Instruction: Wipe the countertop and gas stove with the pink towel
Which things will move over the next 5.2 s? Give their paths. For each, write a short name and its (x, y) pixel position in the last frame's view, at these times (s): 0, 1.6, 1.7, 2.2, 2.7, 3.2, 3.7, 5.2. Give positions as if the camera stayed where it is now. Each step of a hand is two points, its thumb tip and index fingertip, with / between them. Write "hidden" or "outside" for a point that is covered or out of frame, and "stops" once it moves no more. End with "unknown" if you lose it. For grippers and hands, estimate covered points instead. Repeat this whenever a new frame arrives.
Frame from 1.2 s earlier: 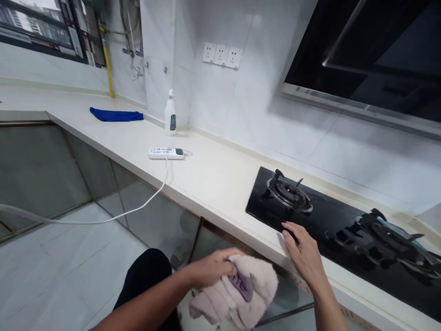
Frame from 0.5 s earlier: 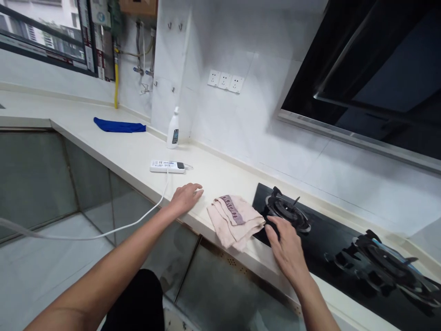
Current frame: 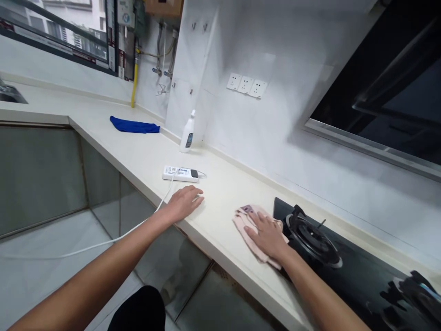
pink towel: (255, 232) (214, 247) (221, 252) (229, 248) (236, 244) (242, 240) outside outside
left hand: (201, 198)/(202, 195) (196, 190)/(200, 194) (199, 193)/(201, 195) (202, 199)/(202, 199) (202, 195)/(198, 197) (206, 202)/(202, 197) (244, 227)/(240, 224) (236, 225)/(231, 217)
right hand: (244, 229)/(248, 215) (212, 259)/(201, 239) (220, 269)/(207, 249) unknown

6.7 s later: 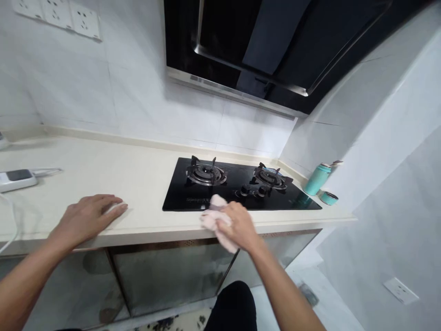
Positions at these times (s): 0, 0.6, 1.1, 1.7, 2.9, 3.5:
pink towel: (218, 222) (328, 230) (257, 221) (125, 234) (158, 204) (119, 223)
left hand: (123, 204)/(121, 204) (126, 207)/(119, 203) (129, 205)/(126, 203) (112, 197)/(123, 199) (114, 199)/(120, 193) (133, 226)/(131, 199)
right hand: (219, 222)/(219, 215) (323, 216)/(326, 215) (252, 212)/(258, 207) (102, 248)/(122, 218) (136, 210)/(144, 199) (179, 199)/(176, 193)

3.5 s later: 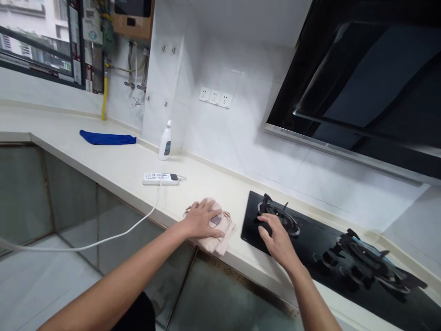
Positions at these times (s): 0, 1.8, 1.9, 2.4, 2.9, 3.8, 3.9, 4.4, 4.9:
pink towel: (214, 228) (173, 205) (168, 203) (187, 226) (248, 271) (188, 233) (210, 245) (284, 289) (250, 260)
left hand: (223, 236)/(222, 212) (180, 200)/(176, 192) (174, 198)/(170, 190) (190, 222)/(187, 213) (250, 291)/(249, 261) (193, 241)/(189, 223) (214, 256)/(209, 233) (288, 316)/(295, 279) (240, 225)/(241, 221)
right hand: (261, 229)/(257, 222) (289, 278)/(282, 264) (287, 272)/(281, 260) (283, 261)/(284, 250) (285, 265)/(284, 252) (284, 257)/(283, 249) (285, 257)/(283, 249) (315, 267)/(304, 256) (227, 270)/(238, 239)

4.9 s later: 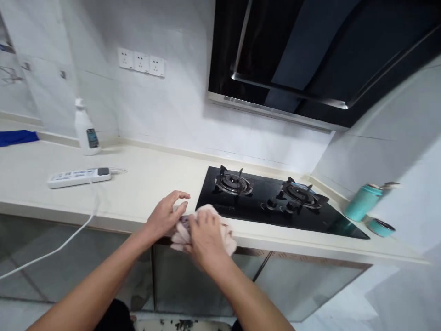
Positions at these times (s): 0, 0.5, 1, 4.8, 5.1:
pink towel: (205, 233) (234, 240) (333, 237) (207, 172) (201, 175)
left hand: (185, 206)/(189, 202) (191, 205)/(187, 207) (187, 210)/(183, 209) (183, 212)/(184, 206) (181, 210)/(182, 210)
right hand: (184, 250)/(191, 219) (231, 248)/(231, 227) (343, 223)/(351, 225) (211, 176)/(206, 173) (201, 183)/(200, 179)

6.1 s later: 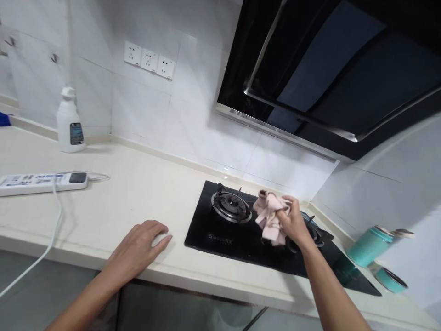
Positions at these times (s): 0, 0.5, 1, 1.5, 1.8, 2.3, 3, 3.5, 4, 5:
pink towel: (271, 217) (263, 223) (255, 228) (247, 244) (266, 281) (270, 282) (274, 283) (160, 269) (283, 283) (193, 242)
left hand: (169, 236)/(166, 236) (169, 233)/(165, 234) (169, 235)/(167, 234) (170, 235)/(168, 233) (171, 235)/(168, 233) (171, 236)/(168, 235) (174, 235)/(171, 233) (162, 219)/(165, 220) (166, 225)/(165, 223) (158, 219)/(164, 225)

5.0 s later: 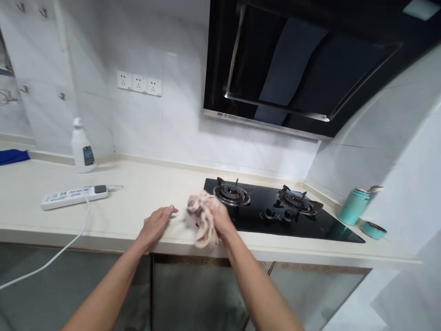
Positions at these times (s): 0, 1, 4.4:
pink towel: (203, 219) (248, 229) (194, 181)
left hand: (173, 207)/(178, 214) (266, 235)/(261, 221) (198, 178)/(195, 177)
right hand: (203, 203)/(202, 205) (273, 222)/(270, 220) unknown

